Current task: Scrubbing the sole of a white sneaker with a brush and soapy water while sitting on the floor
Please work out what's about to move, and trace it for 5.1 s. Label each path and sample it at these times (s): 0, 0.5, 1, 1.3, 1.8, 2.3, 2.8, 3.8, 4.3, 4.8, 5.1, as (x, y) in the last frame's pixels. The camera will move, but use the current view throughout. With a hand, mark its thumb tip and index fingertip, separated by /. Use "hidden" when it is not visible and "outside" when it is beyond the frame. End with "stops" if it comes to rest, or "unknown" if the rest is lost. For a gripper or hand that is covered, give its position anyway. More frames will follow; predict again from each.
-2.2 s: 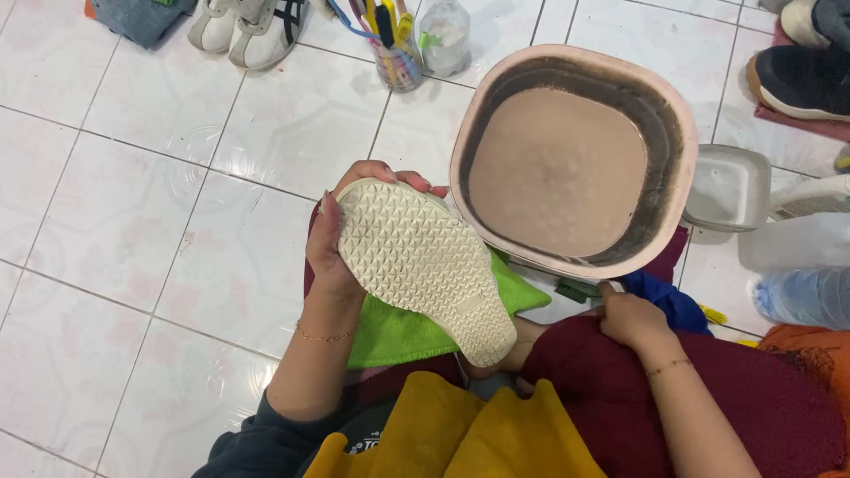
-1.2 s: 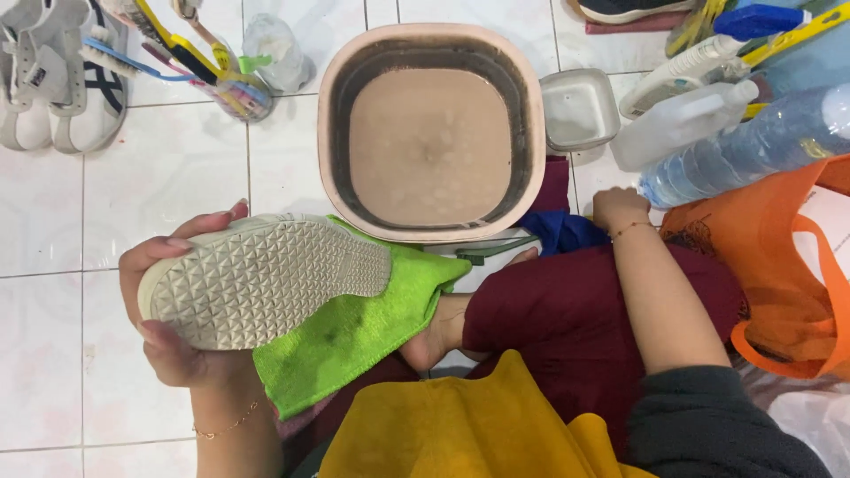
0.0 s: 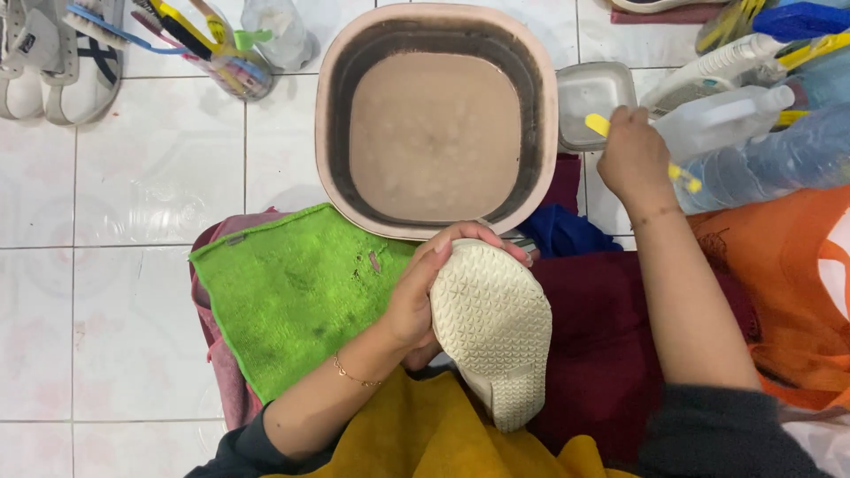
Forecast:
white sneaker with textured sole: (491, 325) (497, 323) (476, 329) (494, 327) (505, 316) (502, 312) (492, 306) (486, 314) (485, 322) (517, 319) (528, 315)
small yellow scrub brush: (640, 151) (632, 124) (584, 286) (592, 284) (590, 262) (575, 271) (551, 284) (565, 291) (564, 295) (588, 265) (648, 189)
left hand: (446, 244)/(497, 240) (459, 246)/(499, 245) (390, 305)/(435, 277) (395, 356)/(456, 290) (381, 354)/(464, 271) (382, 318)/(466, 257) (384, 322)/(468, 258) (401, 330)/(444, 269) (388, 343)/(445, 276) (444, 278)/(485, 259) (452, 272)/(494, 259)
right hand: (613, 152)/(619, 130) (619, 125)/(610, 86) (558, 253)/(584, 298) (568, 258)/(566, 299) (574, 238)/(586, 278) (559, 245)/(578, 285) (528, 264)/(539, 297) (552, 256)/(547, 288) (556, 259)/(548, 301) (546, 246)/(569, 271) (601, 174)/(620, 203)

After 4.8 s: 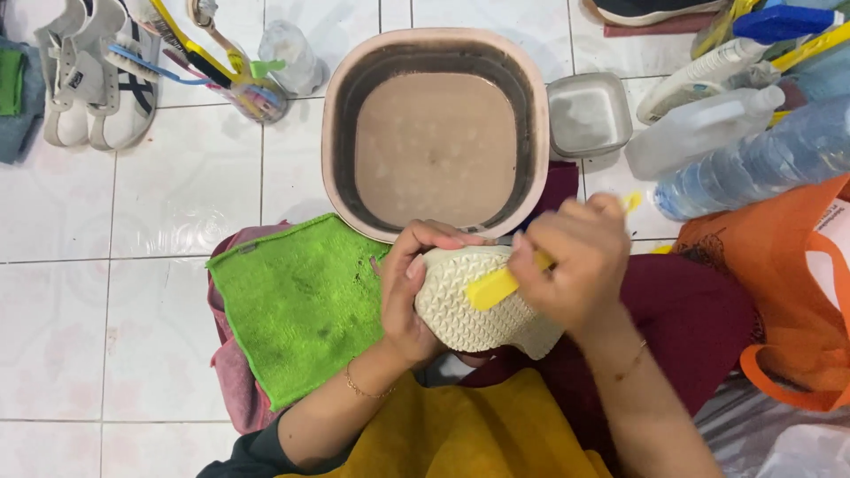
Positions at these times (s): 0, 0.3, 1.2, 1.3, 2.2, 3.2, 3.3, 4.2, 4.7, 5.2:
white sneaker with textured sole: (483, 303) (494, 300) (499, 301) (504, 292) (493, 290) (428, 284) (390, 304) (369, 371) (397, 386) (392, 398)
small yellow scrub brush: (551, 252) (602, 180) (546, 242) (581, 220) (626, 189) (603, 174) (621, 157) (649, 132) (526, 377) (525, 398)
left hand: (413, 264)/(456, 249) (422, 259)/(464, 250) (432, 255)/(481, 245) (412, 264)/(484, 245) (408, 253)/(450, 235) (321, 173)/(363, 160) (291, 153)/(323, 149) (347, 261)/(375, 203) (361, 255)/(406, 240) (355, 272)/(408, 252)
right hand: (513, 237)/(541, 262) (566, 170)/(586, 196) (520, 226)/(544, 260) (553, 207)/(580, 239) (587, 173)/(603, 204) (600, 170)/(607, 177) (617, 168)/(628, 154) (651, 157)/(654, 120) (483, 352)/(515, 396) (481, 386)/(514, 423)

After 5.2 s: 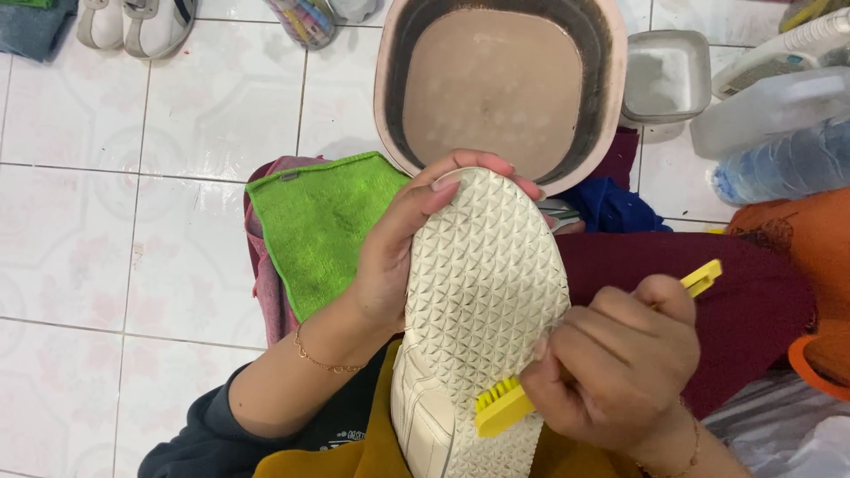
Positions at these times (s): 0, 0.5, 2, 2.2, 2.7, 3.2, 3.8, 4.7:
small yellow scrub brush: (598, 348) (626, 329) (618, 248) (556, 288) (606, 276) (586, 329) (657, 304) (589, 359)
left hand: (455, 186)/(509, 175) (473, 178)/(526, 172) (475, 177)/(517, 171) (473, 177)/(511, 171) (466, 180)/(504, 172) (472, 203)/(504, 178) (456, 206)/(494, 178) (456, 201)/(496, 176)
right hand: (550, 331)/(581, 372) (571, 320)/(579, 342) (559, 234)/(573, 279) (501, 280)/(520, 320) (547, 252)/(574, 308) (530, 317)/(549, 350) (598, 293)/(621, 335) (524, 363)/(551, 379)

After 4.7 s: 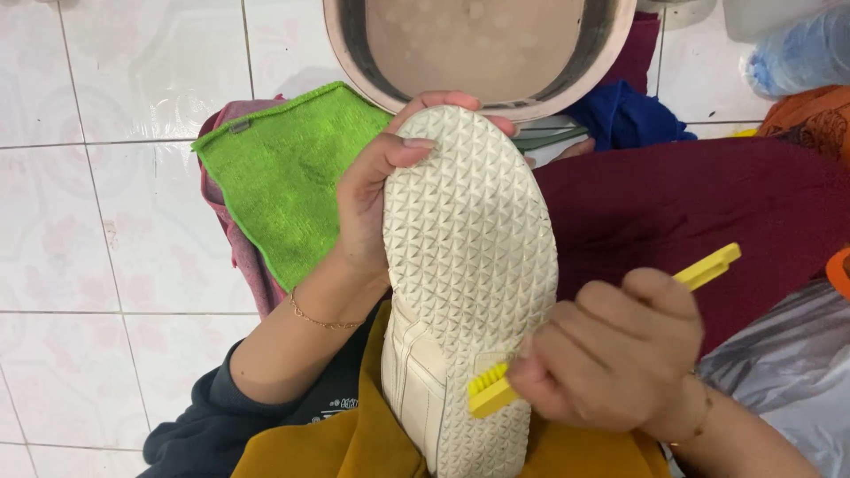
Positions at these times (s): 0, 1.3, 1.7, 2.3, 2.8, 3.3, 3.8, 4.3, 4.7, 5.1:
white sneaker with textured sole: (465, 292) (463, 300) (458, 301) (452, 300) (465, 296) (462, 308) (433, 288) (279, 196) (175, 167) (209, 129)
small yellow scrub brush: (604, 329) (642, 326) (559, 385) (546, 378) (510, 393) (545, 274) (725, 115) (621, 146) (644, 147) (644, 147)
dark green brush: (550, 138) (550, 138) (550, 138) (550, 138) (550, 138) (550, 138) (550, 138) (550, 138) (519, 147) (566, 132)
left hand: (425, 150)/(476, 109) (416, 143)/(460, 113) (412, 145)/(453, 116) (406, 147)/(445, 120) (443, 141)/(481, 126) (447, 141)/(485, 127) (364, 159)/(403, 144) (216, 199)/(200, 117) (213, 199)/(130, 198) (258, 160)/(171, 165)
right hand: (526, 341)/(559, 353) (574, 312)/(602, 348) (505, 381)/(545, 408) (494, 369)/(533, 402) (443, 404)/(498, 437) (504, 262)/(530, 299) (685, 86)/(707, 141) (553, 163)/(554, 159) (553, 147)/(549, 154) (595, 150)/(573, 136)

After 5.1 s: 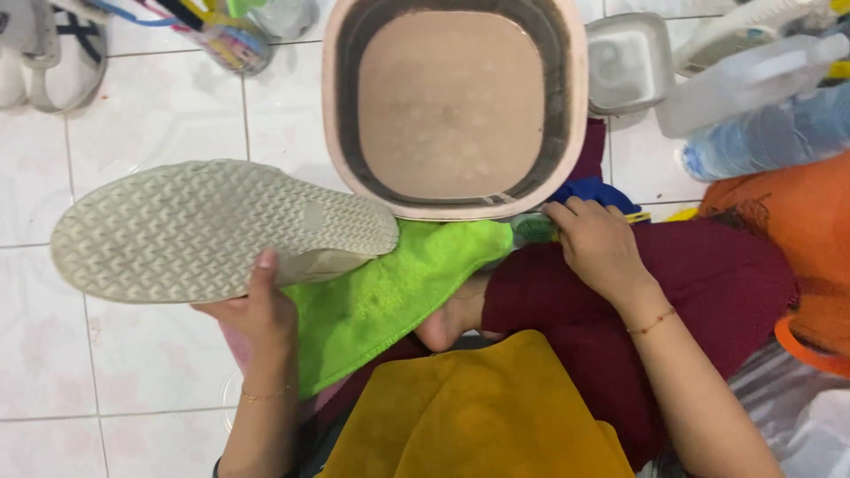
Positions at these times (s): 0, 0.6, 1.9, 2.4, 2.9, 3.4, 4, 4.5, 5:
white sneaker with textured sole: (219, 232) (227, 234) hidden (262, 176) (155, 233) (210, 219) (214, 219) (213, 218) (238, 203)
long yellow wire brush: (683, 214) (683, 214) (683, 214) (640, 245) (699, 215) (685, 103) (708, 103) (536, 175) (506, 221)
dark green brush: (545, 226) (655, 174) (670, 182) stops
right hand: (568, 228)/(547, 216) (576, 203)/(611, 198) (693, 287)/(700, 269) (630, 261)/(625, 244) (627, 224)/(627, 235) (666, 103)/(662, 100) (690, 110)/(706, 80) (536, 190)/(536, 168) (508, 230)/(513, 236)

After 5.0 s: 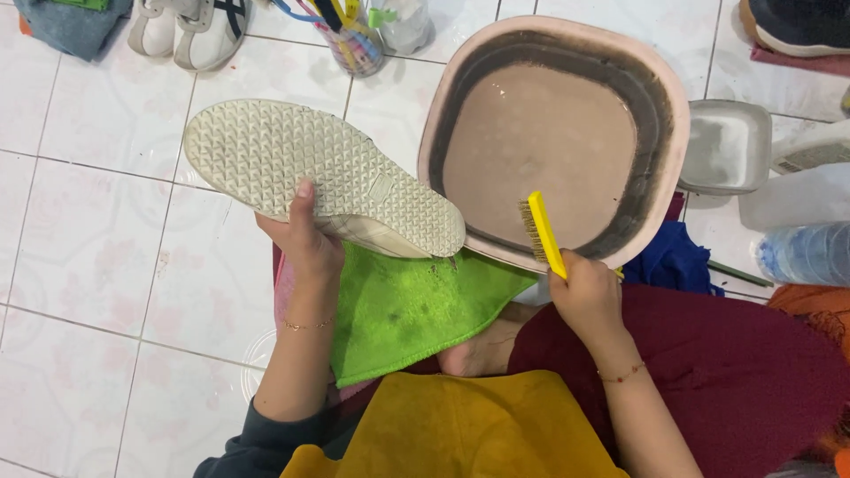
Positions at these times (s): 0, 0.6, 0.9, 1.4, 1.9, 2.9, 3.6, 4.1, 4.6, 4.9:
white sneaker with textured sole: (321, 179) (381, 146) (392, 140) (385, 149) (385, 143) (379, 149) stops
long yellow wire brush: (558, 260) (537, 215) (504, 198) (536, 158) (500, 186) (475, 207) (520, 160) (489, 194) stops
left hand: (299, 183)/(253, 173) (390, 142)/(346, 104) (395, 122)/(365, 90) (387, 130)/(355, 101) (390, 132)/(359, 100) (386, 146)/(354, 111) (390, 148)/(356, 114) (388, 154)/(352, 116) stops
right hand: (556, 271)/(559, 277) (528, 220)/(523, 222) (470, 187)/(485, 197) (498, 148)/(516, 158) (469, 180)/(483, 186) (440, 217)/(456, 216) (486, 157)/(502, 168) (458, 201)/(473, 204) stops

